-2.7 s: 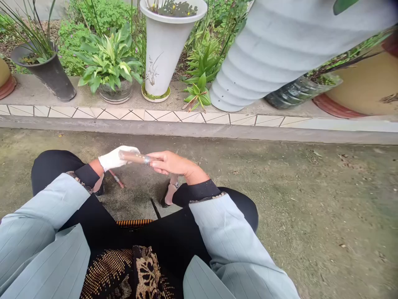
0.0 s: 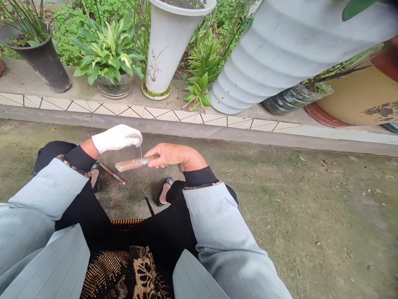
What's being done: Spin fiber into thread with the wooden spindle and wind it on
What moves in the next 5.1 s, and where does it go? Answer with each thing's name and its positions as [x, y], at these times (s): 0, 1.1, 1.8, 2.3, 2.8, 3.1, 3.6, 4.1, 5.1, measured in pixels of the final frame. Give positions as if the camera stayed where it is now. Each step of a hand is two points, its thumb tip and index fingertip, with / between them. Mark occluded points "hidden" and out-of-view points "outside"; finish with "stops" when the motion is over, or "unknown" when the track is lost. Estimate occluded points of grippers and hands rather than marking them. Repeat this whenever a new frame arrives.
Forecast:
forked wooden spindle stick: [150, 160] [152, 140] [154, 168] [169, 134] [162, 140] [167, 132] [157, 154] [166, 136] [161, 137]
thin silvery thread: [141, 148] [139, 145] [141, 158] [150, 147] [150, 146] [149, 145] [141, 144] [149, 150] [148, 147]
left hand: [139, 143]/[138, 147] [140, 143]/[138, 147] [139, 151]/[136, 153] [145, 156]/[144, 160] unknown
right hand: [149, 168]/[147, 169] [145, 143]/[150, 145] [152, 170]/[155, 167] [158, 130]/[161, 137] [155, 143]/[157, 146] [158, 126]/[161, 134] [152, 161]/[150, 159] [157, 136]/[161, 140] [153, 138]/[158, 142]

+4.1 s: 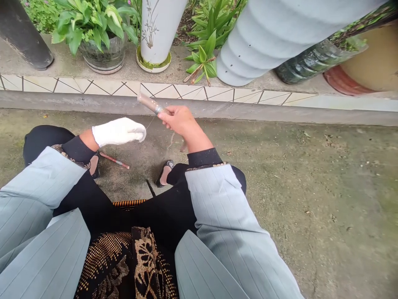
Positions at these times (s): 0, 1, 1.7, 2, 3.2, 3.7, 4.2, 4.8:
forked wooden spindle stick: [164, 114] [159, 115] [166, 108] [158, 134] [140, 137] [146, 138] [162, 101] [143, 134]
thin silvery thread: [146, 130] [145, 127] [147, 119] [144, 135] [125, 129] [130, 140] [135, 120] [127, 120]
left hand: [141, 138]/[140, 143] [141, 135]/[139, 140] [141, 133]/[141, 139] [142, 137]/[138, 139] [126, 137]/[129, 138] [128, 145]/[125, 150] [131, 134]/[130, 139] [125, 117]/[124, 122]
right hand: [154, 115]/[159, 120] [150, 117]/[156, 121] [158, 98]/[159, 109] [150, 137]/[156, 136] [135, 144]/[137, 145] [144, 144]/[148, 145] [154, 91]/[158, 102] [139, 142]/[137, 141]

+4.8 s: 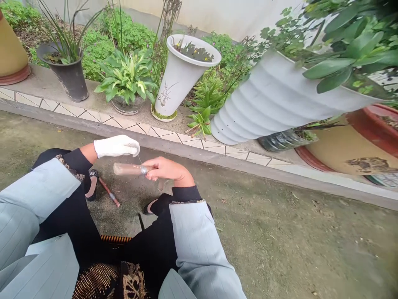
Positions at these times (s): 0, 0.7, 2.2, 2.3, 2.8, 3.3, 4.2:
forked wooden spindle stick: [150, 170] [143, 134] [164, 139] [163, 140] [151, 164] [165, 141] [169, 139]
thin silvery thread: [139, 155] [130, 138] [139, 149] [140, 151] [138, 151] [143, 150] [143, 144]
left hand: [137, 153]/[135, 156] [128, 143]/[124, 147] [135, 159]/[131, 165] [136, 159]/[131, 164] [135, 147]/[132, 151] [138, 157]/[132, 159] [135, 151]/[131, 156]
right hand: [145, 177]/[143, 174] [137, 138]/[139, 139] [158, 134]/[161, 141] [156, 140]/[158, 144] [147, 170]/[145, 169] [158, 134]/[161, 142] [164, 129]/[165, 137]

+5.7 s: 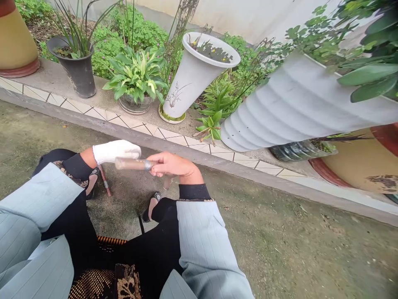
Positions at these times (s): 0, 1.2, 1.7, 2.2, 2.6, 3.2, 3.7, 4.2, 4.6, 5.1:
forked wooden spindle stick: [154, 165] [146, 171] [158, 149] [145, 175] [172, 145] [145, 172] [158, 149] [148, 169] [176, 142] [151, 168]
thin silvery thread: [139, 154] [137, 153] [146, 161] [141, 165] [148, 157] [138, 157] [144, 160] [139, 159] [148, 154] [141, 157]
left hand: [139, 156]/[134, 161] [134, 149]/[130, 152] [143, 169]/[138, 173] [139, 163]/[135, 164] [143, 167]/[140, 172] [136, 153]/[133, 158] [142, 167]/[138, 173] [138, 162]/[132, 165] [144, 164]/[137, 170] [140, 157]/[135, 162]
right hand: [148, 171]/[148, 171] [143, 178]/[143, 179] [154, 151]/[156, 153] [144, 183]/[144, 183] [165, 137]/[167, 144] [142, 180]/[145, 179] [153, 151]/[156, 154] [145, 177]/[147, 176] [173, 132]/[174, 140] [149, 173]/[151, 175]

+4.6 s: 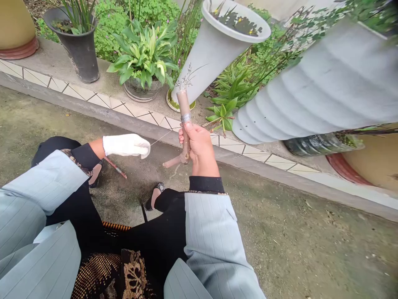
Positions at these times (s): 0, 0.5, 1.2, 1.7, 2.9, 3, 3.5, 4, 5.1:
forked wooden spindle stick: [186, 130] [157, 158] [174, 136] [155, 162] [157, 161] [153, 164] [179, 135] [174, 138] [154, 163]
thin silvery thread: [155, 143] [148, 146] [155, 144] [148, 154] [148, 150] [147, 150] [153, 134] [154, 149] [142, 169]
left hand: [151, 154]/[142, 159] [146, 146]/[141, 151] [153, 154]/[146, 159] [144, 155]/[139, 158] [146, 150]/[142, 154] [144, 145]/[141, 149] [148, 142]/[144, 148] [149, 157]/[144, 161] [139, 173]/[134, 174]
right hand: [184, 119]/[183, 129] [155, 164]/[156, 165] [166, 130]/[169, 137] [153, 166]/[156, 167] [156, 164]/[158, 167] [153, 169]/[154, 171] [176, 129]/[175, 136] [167, 141]/[170, 143] [151, 167]/[152, 167]

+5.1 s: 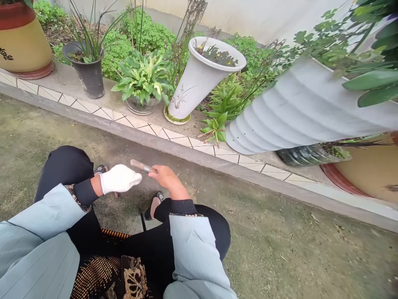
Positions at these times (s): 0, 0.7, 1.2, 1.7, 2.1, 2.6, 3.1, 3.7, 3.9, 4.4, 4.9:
forked wooden spindle stick: [152, 171] [178, 156] [149, 172] [155, 165] [160, 154] [147, 183] [161, 155] [143, 185] [166, 155] [149, 177] [169, 153]
thin silvery thread: [141, 177] [149, 170] [136, 168] [135, 164] [144, 164] [140, 172] [145, 168] [136, 167] [144, 159] [137, 170] [145, 163]
left hand: [138, 181]/[133, 181] [141, 182]/[138, 187] [135, 169]/[132, 173] [133, 166]/[129, 169] [140, 172]/[135, 176] [140, 170]/[136, 174] [143, 179]/[139, 184] [137, 163]/[133, 166] [139, 167]/[136, 173] [137, 170]/[133, 174] [140, 173]/[136, 177]
right hand: [149, 175]/[151, 175] [176, 148]/[172, 152] [147, 178]/[149, 177] [148, 170]/[149, 169] [154, 153]/[155, 157] [145, 191]/[143, 189] [156, 155]/[156, 158] [143, 193]/[142, 192] [159, 154]/[161, 158] [149, 183]/[150, 184] [162, 148]/[162, 153]

